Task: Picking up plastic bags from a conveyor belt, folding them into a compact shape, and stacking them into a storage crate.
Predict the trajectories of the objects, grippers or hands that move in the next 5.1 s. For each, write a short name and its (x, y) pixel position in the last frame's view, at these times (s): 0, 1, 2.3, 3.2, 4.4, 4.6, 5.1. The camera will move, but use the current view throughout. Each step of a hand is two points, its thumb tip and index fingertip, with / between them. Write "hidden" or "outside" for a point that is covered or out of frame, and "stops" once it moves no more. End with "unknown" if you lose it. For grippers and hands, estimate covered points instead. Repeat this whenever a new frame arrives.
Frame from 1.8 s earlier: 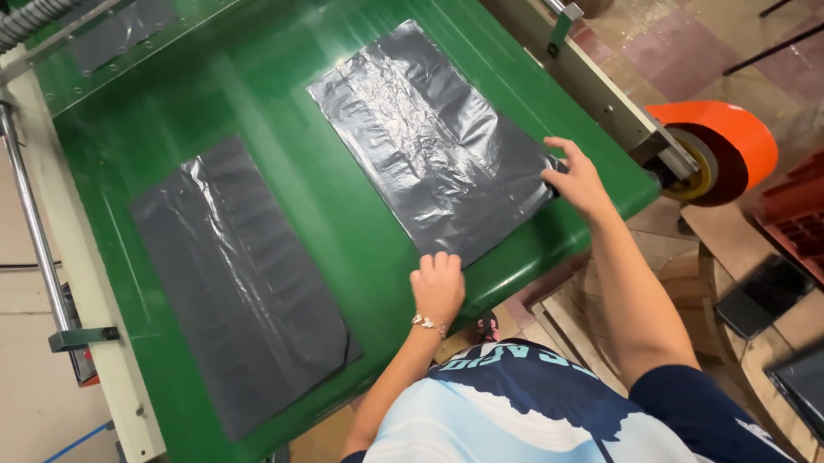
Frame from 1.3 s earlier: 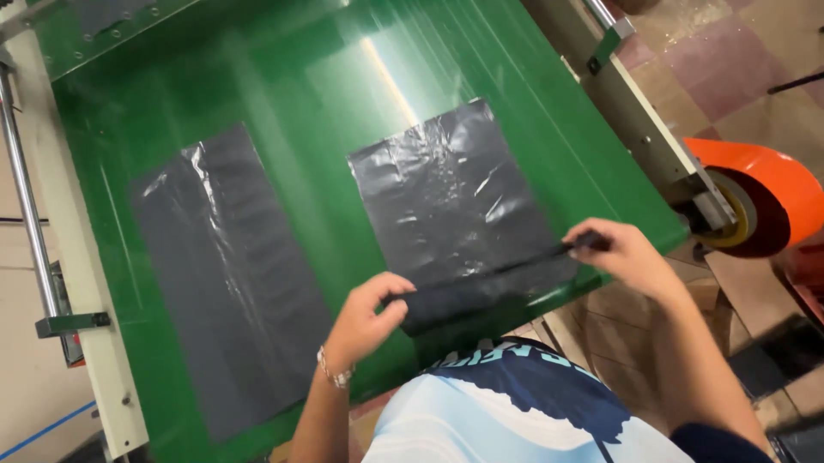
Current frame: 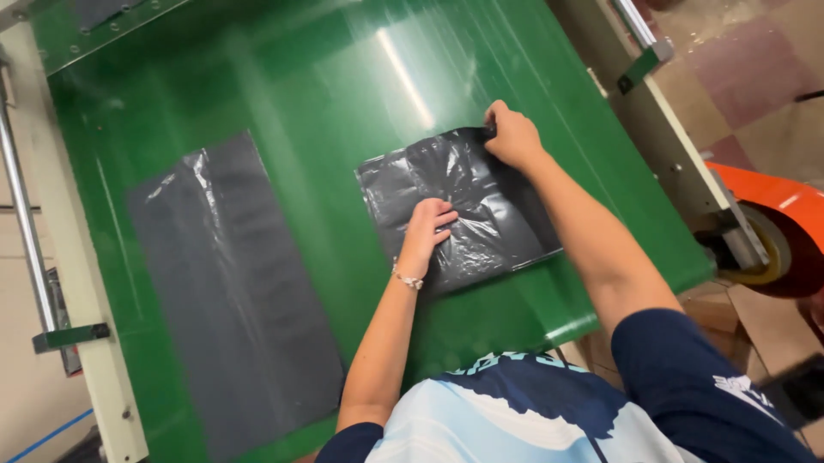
black plastic bag: (461, 212) (466, 253) (484, 257) (478, 270) stops
black plastic bag: (234, 293) (234, 293) (234, 293) (246, 294) (263, 323) (287, 299) (308, 271)
left hand: (427, 201)/(441, 202) (447, 251)/(433, 224) (448, 254)/(449, 258) (342, 421)/(301, 399) outside (169, 370)/(161, 361) (185, 265)/(178, 261)
right hand: (489, 144)/(489, 125) (466, 272)/(467, 237) (516, 284)/(507, 280) (339, 378)/(322, 356) (318, 414)/(318, 400) (318, 322)/(317, 321) (306, 223)/(313, 218)

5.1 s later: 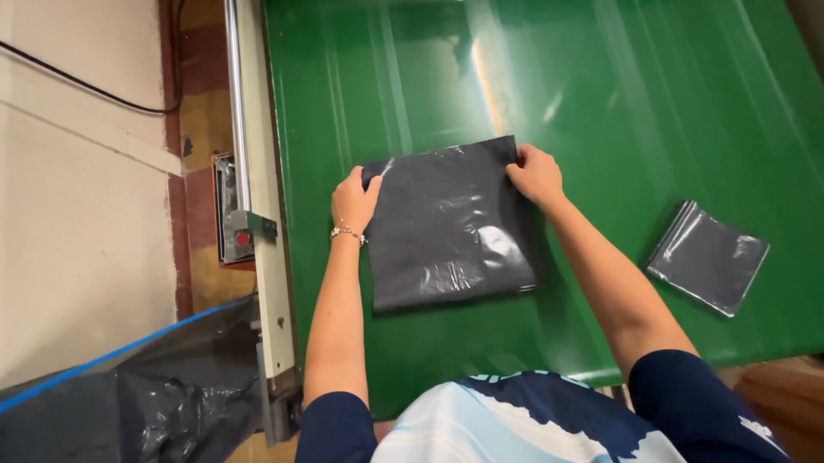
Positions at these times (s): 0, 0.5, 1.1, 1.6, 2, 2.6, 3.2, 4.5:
black plastic bag: (708, 258) (708, 258) (708, 258) (708, 258) (708, 258) (708, 258) (708, 258) (751, 261)
black plastic bag: (448, 225) (448, 223) (444, 256) (446, 259) (471, 278) (490, 260) (491, 266) (688, 248)
left hand: (378, 179)/(366, 174) (417, 209)/(409, 198) (355, 245)/(369, 239) (408, 313)/(404, 302) (451, 345)/(440, 344) (464, 256)/(450, 262) (484, 256)/(472, 247) (677, 226)/(661, 220)
right hand: (512, 169)/(515, 166) (483, 164)/(492, 145) (514, 276)/(510, 276) (513, 276)/(511, 277) (466, 347)/(450, 328) (516, 273)/(511, 272) (516, 291)/(511, 286) (756, 261)/(786, 229)

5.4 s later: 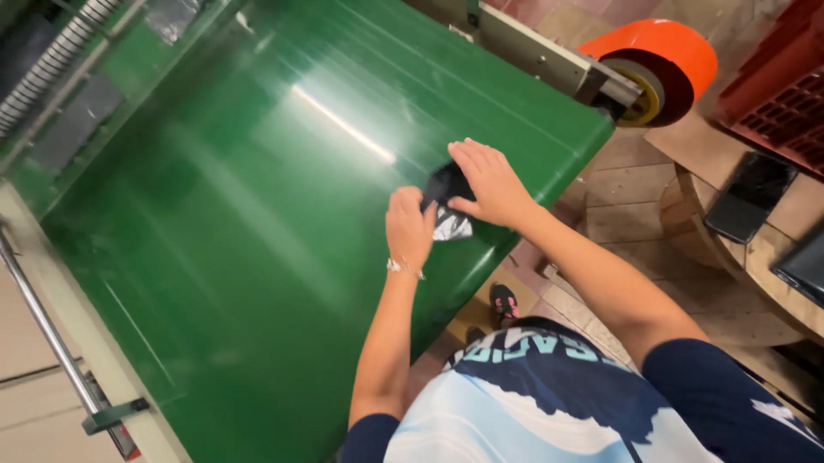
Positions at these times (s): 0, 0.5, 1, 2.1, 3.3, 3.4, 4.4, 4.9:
black plastic bag: (448, 201) (534, 296) (766, 300) outside outside stops
black plastic bag: hidden hidden hidden hidden (314, 77) (314, 77) (374, 121) (371, 106)
left hand: (434, 202)/(421, 198) (538, 286)/(520, 253) (761, 280)/(727, 269) (820, 249)/(803, 236) (582, 320)/(585, 320) (556, 322)/(558, 324) (455, 171)/(429, 152) (469, 180)/(443, 152)
right hand: (449, 207)/(450, 149) (553, 289)/(552, 271) outside outside (593, 286)/(588, 285) (563, 286)/(558, 283) (487, 144)/(494, 111) (489, 157)/(508, 128)

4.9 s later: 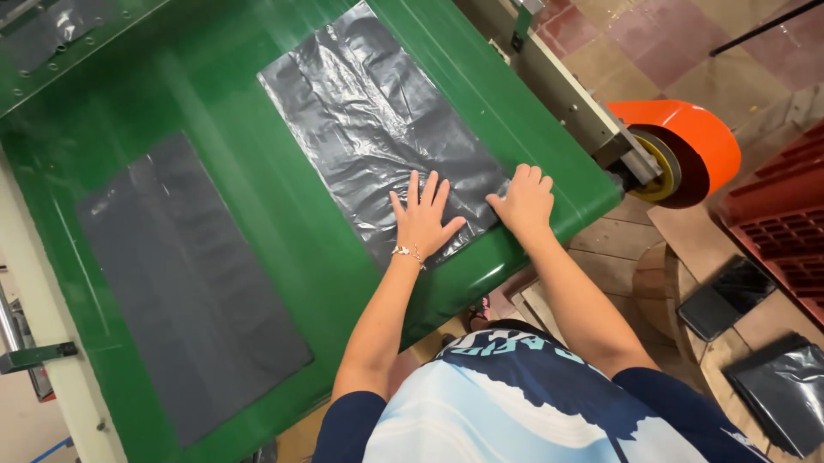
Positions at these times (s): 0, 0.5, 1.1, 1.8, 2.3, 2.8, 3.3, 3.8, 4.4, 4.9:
black plastic bag: (384, 131) (376, 145) (373, 180) (377, 171) (373, 163) (374, 168) (384, 201) (385, 205) (391, 196) (415, 205)
left hand: (465, 221)/(446, 184) (473, 266)/(444, 218) (405, 310)/(402, 303) (307, 164)/(294, 163) (307, 163)/(282, 154) (303, 176)/(344, 165) (315, 227)/(314, 220) (403, 206)/(383, 181) (365, 252)/(360, 256) (360, 199)/(390, 219)
right hand: (491, 200)/(519, 177) (478, 187)/(493, 183) (539, 224)/(514, 206) (411, 112)/(413, 100) (396, 108)/(393, 78) (400, 121)/(394, 116) (452, 199)/(444, 202) (370, 213)/(360, 178) (395, 235)/(380, 204) (446, 234)/(435, 235)

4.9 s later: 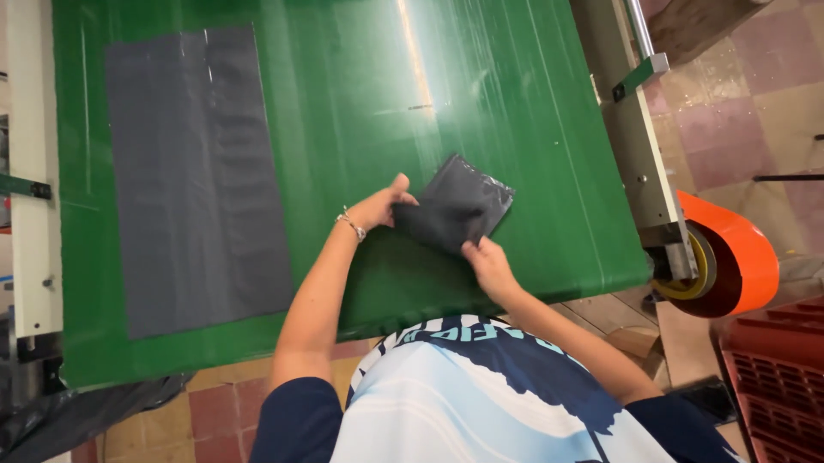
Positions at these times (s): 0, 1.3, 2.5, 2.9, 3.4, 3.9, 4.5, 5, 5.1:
black plastic bag: (197, 180) (189, 176) (221, 220) (268, 181) (270, 194) (263, 193) (251, 224) (266, 237) (269, 243)
left hand: (404, 175)/(421, 206) (268, 318)/(236, 296) (88, 305)/(82, 305) (152, 149)/(146, 145) (148, 149)/(133, 142) (132, 167)/(186, 166) (149, 242)/(122, 220) (215, 307)/(201, 304) (224, 311)/(215, 308)
right hand: (469, 245)/(459, 242) (270, 264)/(261, 259) (299, 280)/(297, 278) (270, 125)/(275, 119) (276, 130)/(289, 105) (252, 147)/(247, 133) (285, 250)/(277, 249) (224, 301)/(208, 285) (224, 307)/(216, 297)

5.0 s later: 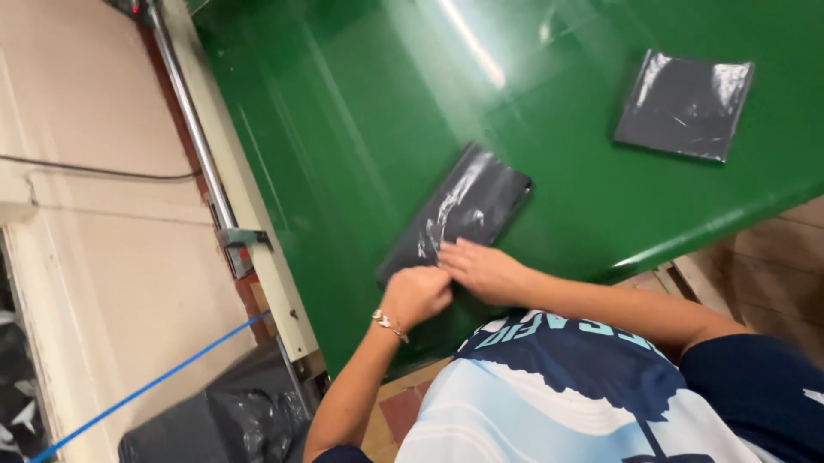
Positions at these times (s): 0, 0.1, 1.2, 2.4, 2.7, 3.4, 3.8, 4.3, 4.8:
black plastic bag: (456, 216) (463, 219) (543, 192) (670, 107) (801, 121) outside outside outside outside
left hand: (450, 288)/(438, 287) (463, 288)/(453, 288) (513, 198)/(503, 201) (632, 96)/(610, 88) (759, 121)/(754, 117) outside outside outside outside
right hand: (460, 278)/(441, 266) (464, 283)/(453, 275) (555, 209)/(562, 189) (719, 112)/(751, 81) (819, 113)/outside outside outside outside outside

